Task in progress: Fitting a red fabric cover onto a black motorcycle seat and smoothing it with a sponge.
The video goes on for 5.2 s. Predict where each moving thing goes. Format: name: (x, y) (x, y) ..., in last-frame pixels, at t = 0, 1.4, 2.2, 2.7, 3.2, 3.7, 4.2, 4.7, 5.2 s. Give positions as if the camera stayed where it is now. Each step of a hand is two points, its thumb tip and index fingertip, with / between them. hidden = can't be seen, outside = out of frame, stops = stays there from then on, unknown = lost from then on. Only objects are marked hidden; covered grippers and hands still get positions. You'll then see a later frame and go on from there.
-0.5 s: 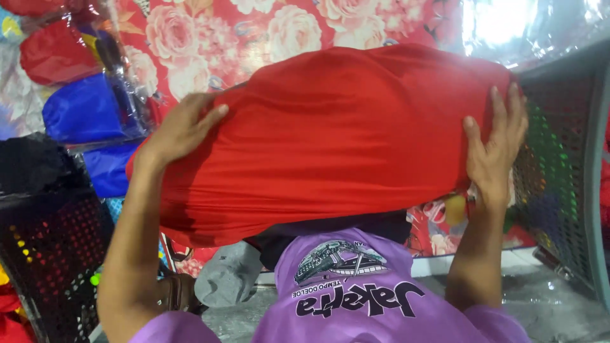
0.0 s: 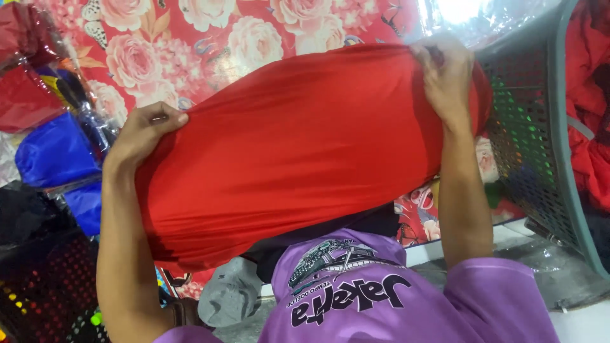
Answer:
red fabric seat cover: (310, 148) (298, 152) (296, 160) (296, 153) (290, 154) (291, 160) (274, 163) stops
yellow sponge: hidden (451, 195) (444, 204) (434, 201) (449, 198) (253, 136) (192, 109) (182, 62) (187, 56)
left hand: (187, 118)/(179, 122) (174, 124)/(173, 120) (171, 130)/(170, 123) (164, 130)/(164, 121) (178, 127)/(184, 128) (181, 125)/(182, 123) (189, 16)/(212, 33) (215, 45)/(220, 35) (217, 50)/(221, 33)
right hand: (414, 42)/(416, 49) (427, 204)/(461, 195) (444, 200)/(464, 194) (448, 189)/(452, 189) (503, 184)/(507, 175) (294, 76)/(262, 69) (214, 87)/(216, 31) (219, 62)/(239, 31) (230, 65)/(233, 17)

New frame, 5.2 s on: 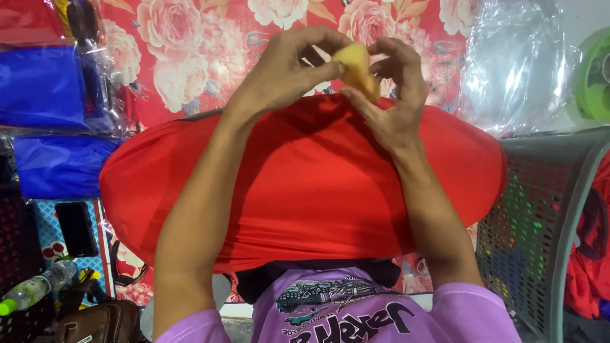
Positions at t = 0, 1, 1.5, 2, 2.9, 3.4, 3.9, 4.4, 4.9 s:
red fabric seat cover: (305, 183) (287, 190) (279, 188) (298, 182) (331, 174) (332, 181) (326, 179) (322, 174) (300, 176)
yellow sponge: (356, 69) (413, 109) (465, 123) (444, 130) (508, 154) (408, 189) (489, 204) (494, 208) (441, 225)
left hand: (342, 64)/(352, 50) (350, 92)/(330, 104) (351, 94)/(325, 104) (351, 95)/(328, 107) (351, 90)/(329, 102) (344, 98)/(334, 100) (359, 89)/(349, 92) (361, 84)/(352, 87) (351, 87)/(338, 92)
right hand: (341, 82)/(378, 41) (417, 120)/(424, 117) (484, 126)/(483, 138) (454, 145)/(449, 136) (518, 172)/(512, 155) (420, 202)/(415, 199) (494, 214)/(497, 214) (488, 210)/(486, 217) (442, 237)/(446, 233)

